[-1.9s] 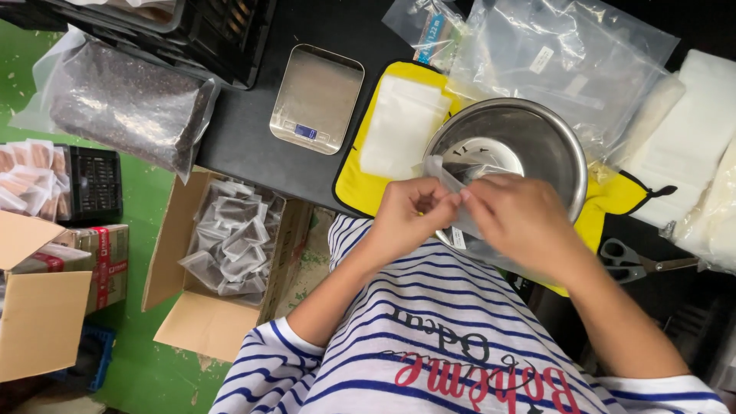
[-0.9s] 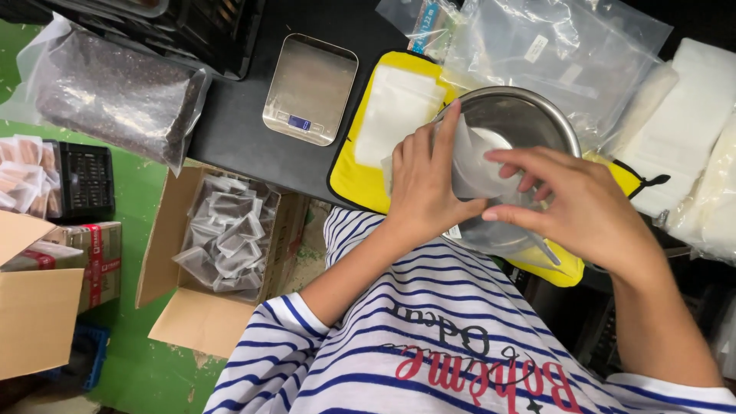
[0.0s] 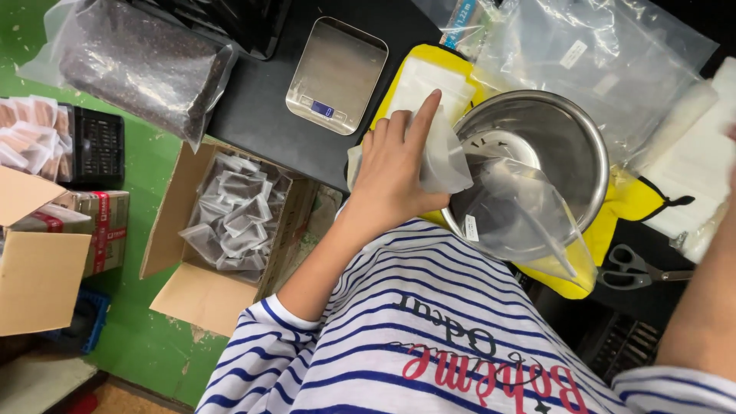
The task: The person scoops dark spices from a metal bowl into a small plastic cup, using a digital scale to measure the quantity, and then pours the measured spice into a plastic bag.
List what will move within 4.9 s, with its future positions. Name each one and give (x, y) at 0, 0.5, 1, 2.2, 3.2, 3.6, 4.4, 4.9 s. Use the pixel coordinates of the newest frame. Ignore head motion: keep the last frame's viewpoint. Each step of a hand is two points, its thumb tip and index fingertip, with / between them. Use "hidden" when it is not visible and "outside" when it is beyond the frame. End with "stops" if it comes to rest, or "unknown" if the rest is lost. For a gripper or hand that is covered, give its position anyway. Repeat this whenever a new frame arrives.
small frosted zip pouch of cloves: (435, 161) (433, 172) (461, 183) (477, 174) (467, 206) (472, 208) (489, 197) (479, 184)
left hand: (442, 197)/(436, 97) (455, 194)/(423, 109) (484, 210)/(458, 127) (486, 206)/(485, 123) (480, 226)/(464, 146) (488, 229)/(467, 147) (498, 220)/(455, 137) (484, 182)/(484, 166)

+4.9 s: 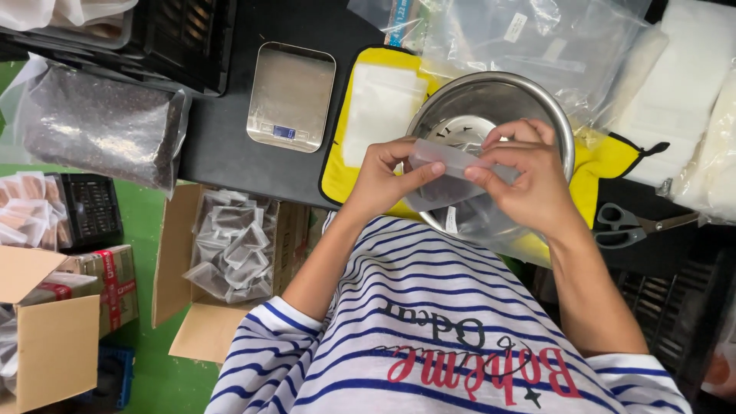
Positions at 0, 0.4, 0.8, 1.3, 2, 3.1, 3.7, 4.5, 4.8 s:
small frosted zip pouch of cloves: (443, 175) (439, 185) (304, 227) hidden hidden hidden hidden hidden hidden
frosted zip pouch: (379, 109) (379, 109) (379, 109) (379, 109) (390, 131) (376, 174) (378, 127) (408, 142) (414, 148)
left hand: (446, 173)/(443, 157) (433, 179)/(433, 179) (279, 214)/(292, 214) (361, 143)/(346, 133) (347, 151)/(337, 133) (415, 202)/(402, 223) (414, 192)/(400, 200) (332, 123)/(298, 97) (334, 116)/(327, 122)
right hand: (465, 170)/(475, 173) (444, 179)/(456, 184) (402, 226)/(405, 166) (458, 198)/(463, 168) (447, 155)/(487, 99) (419, 203)/(432, 227) (426, 193)/(430, 194) (427, 197)/(451, 165) (432, 202)/(458, 173)

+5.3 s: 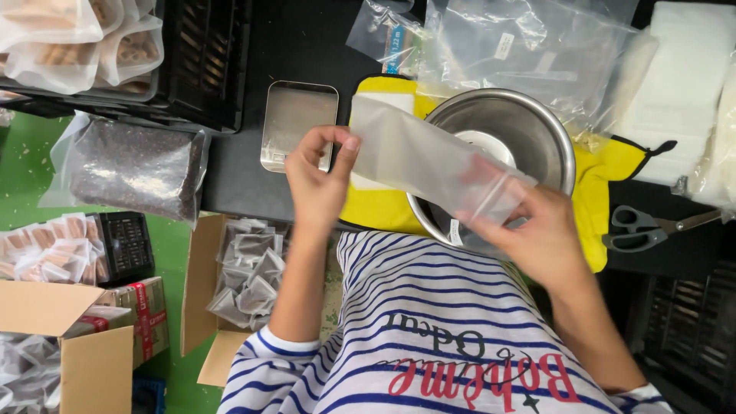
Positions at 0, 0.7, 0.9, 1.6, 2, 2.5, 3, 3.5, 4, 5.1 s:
frosted zip pouch: (435, 161) (467, 179) (467, 178) (409, 177) (382, 175) (390, 176) (404, 176) (443, 180) (483, 159) (430, 137)
metal spoon: hidden hidden hidden (508, 215) (498, 203) (493, 208) (555, 201) (590, 222) (625, 166) (504, 200)
left hand: (355, 137)/(351, 141) (382, 160)/(377, 164) (379, 161)/(377, 159) (430, 198)/(408, 144) (407, 195)/(377, 132) (412, 201)/(380, 134) (424, 200)/(396, 133) (460, 211)/(446, 143) (499, 204)/(501, 116) (454, 178)/(418, 88)
right hand: (453, 215)/(475, 180) (505, 229)/(505, 176) (504, 227)/(504, 176) (516, 227)/(518, 219) (528, 203)/(523, 193) (523, 215)/(519, 216) (592, 207)/(587, 200) (636, 231)/(633, 221) (705, 179)/(675, 159) (521, 209)/(526, 212)

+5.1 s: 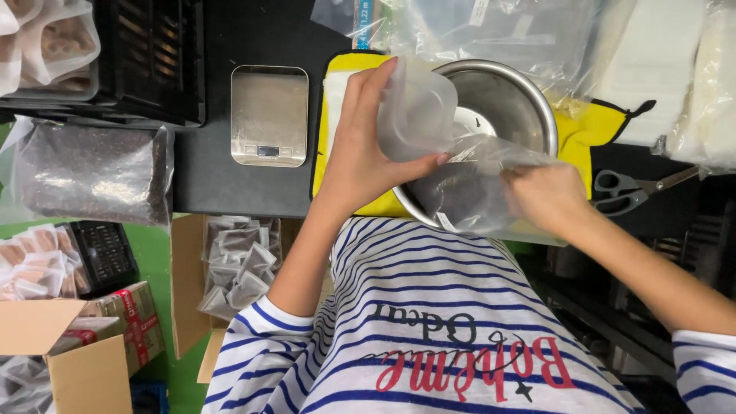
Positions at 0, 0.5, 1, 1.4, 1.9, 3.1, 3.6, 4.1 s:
frosted zip pouch: (414, 115) (428, 122) (451, 135) (463, 136) (461, 114) (449, 119) (466, 135) (457, 109)
metal spoon: (495, 175) (538, 176) (600, 173) (606, 128) (636, 133) (581, 175) (622, 137) (646, 152)
left hand: (443, 159)/(397, 60) (453, 166)/(414, 71) (468, 177)/(451, 87) (478, 177)/(465, 80) (480, 154)/(441, 56) (468, 163)/(436, 65) (475, 171)/(468, 81) (477, 147)/(434, 56)
right hand: (512, 183)/(518, 186) (575, 177)/(565, 177) (648, 177)/(641, 168) (673, 133)/(655, 115) (695, 222)/(692, 213) (637, 182)/(626, 171) (695, 148)/(680, 140) (707, 225)/(700, 193)

